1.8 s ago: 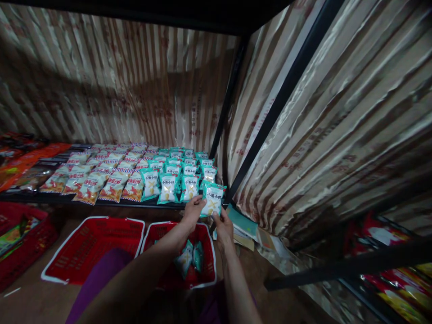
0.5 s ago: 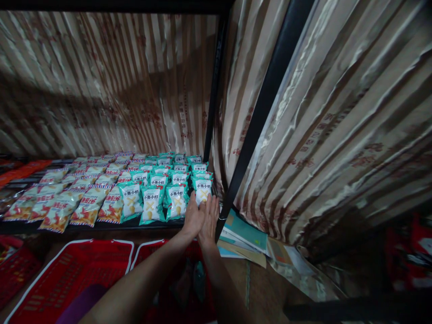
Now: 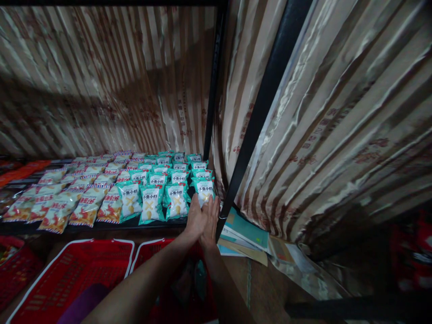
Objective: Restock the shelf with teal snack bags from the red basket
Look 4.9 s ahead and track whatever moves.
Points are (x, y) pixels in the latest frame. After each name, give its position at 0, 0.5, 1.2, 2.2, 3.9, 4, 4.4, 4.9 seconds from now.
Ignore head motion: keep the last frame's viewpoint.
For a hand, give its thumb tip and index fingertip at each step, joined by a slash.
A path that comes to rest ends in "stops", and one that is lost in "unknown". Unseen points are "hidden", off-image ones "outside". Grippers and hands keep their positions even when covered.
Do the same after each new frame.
left hand: (206, 203)/(200, 193) (204, 200)/(196, 191) (202, 196)/(197, 189) (201, 192)/(194, 186) (200, 191)/(193, 186) unknown
right hand: (203, 210)/(207, 197) (206, 201)/(213, 189) (202, 195)/(211, 185) (201, 189)/(206, 181) (200, 189)/(206, 179) (200, 189)/(207, 179) (200, 191)/(211, 181) (201, 192)/(209, 182)

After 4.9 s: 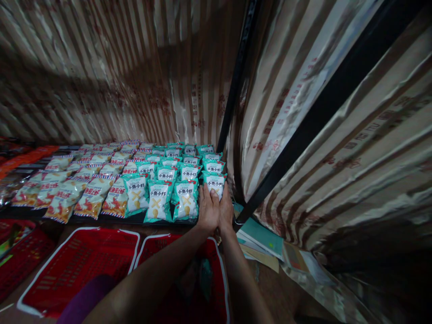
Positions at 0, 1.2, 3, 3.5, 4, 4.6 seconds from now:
teal snack bag: hidden (151, 272) hidden hidden (167, 277) outside
left hand: (213, 192)/(206, 185) (211, 217)/(209, 202) unknown

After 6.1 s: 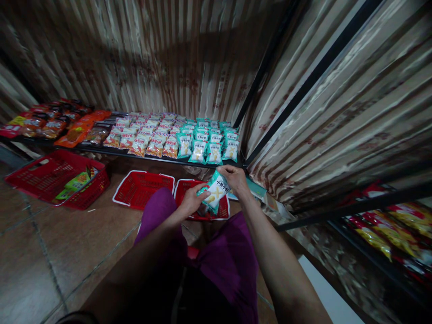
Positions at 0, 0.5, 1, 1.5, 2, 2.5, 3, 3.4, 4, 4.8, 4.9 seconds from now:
teal snack bag: (215, 191) (212, 192) (202, 179) (204, 184) (202, 192) (206, 192) (209, 191) (208, 192) (212, 183) stops
left hand: (209, 193)/(209, 186) (205, 192)/(205, 187) (197, 185)/(195, 182) (195, 176)/(191, 173) (198, 170)/(197, 171) (199, 170)/(196, 172) (201, 172)/(200, 173) (204, 171)/(200, 172) (202, 167)/(201, 168) (201, 166)/(199, 170) (199, 167)/(198, 170)
right hand: (217, 169)/(217, 171) (216, 167)/(215, 168) (211, 192)/(212, 191) (213, 194)/(216, 191) (212, 197)/(212, 191) (219, 199)/(223, 196) (223, 198)/(229, 192) (221, 199)/(223, 195) (226, 199)/(225, 195) (217, 207)/(210, 201) (216, 207)/(209, 203)

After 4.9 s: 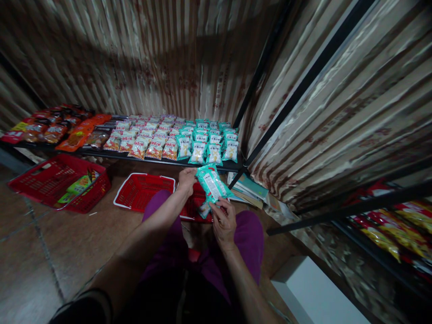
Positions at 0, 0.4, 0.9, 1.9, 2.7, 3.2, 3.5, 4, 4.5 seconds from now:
teal snack bag: (213, 184) (211, 184) (211, 185) (207, 193) (205, 193) (202, 196) (203, 200) (206, 202) (213, 198)
left hand: (198, 168)/(197, 171) (197, 166)/(198, 168) (195, 168)/(196, 170) (206, 171)/(204, 174) (206, 171)/(206, 176) unknown
right hand: (216, 209)/(208, 204) (212, 209)/(211, 204) (209, 204)/(213, 207) (221, 203)/(225, 204) (217, 212)/(208, 192) (194, 216)/(210, 192) (202, 215)/(212, 194) (205, 214)/(213, 195) (219, 209)/(218, 194)

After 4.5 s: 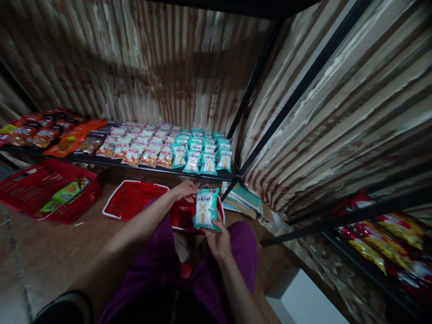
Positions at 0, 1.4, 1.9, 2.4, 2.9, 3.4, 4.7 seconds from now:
teal snack bag: (206, 209) (226, 167) (228, 162) (229, 162) stops
left hand: (201, 192)/(198, 194) (222, 160)/(218, 163) (224, 156)/(221, 160) (226, 157)/(223, 160) (226, 158)/(224, 160) (219, 165)/(223, 164) (223, 169)/(226, 162)
right hand: (212, 220)/(212, 204) (231, 178)/(232, 175) (233, 174)/(234, 170) (231, 172)/(236, 165) (226, 169)/(234, 161) (225, 167)/(236, 161) (225, 163)/(238, 158)

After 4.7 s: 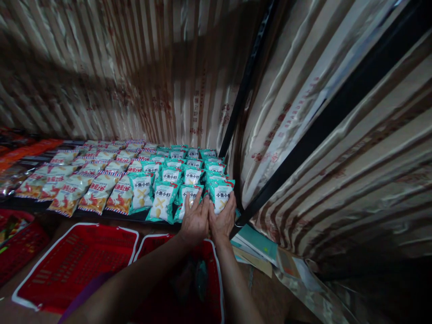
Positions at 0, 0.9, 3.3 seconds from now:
right hand: (211, 202)/(232, 192) (217, 204)/(227, 191) (215, 229)/(229, 216)

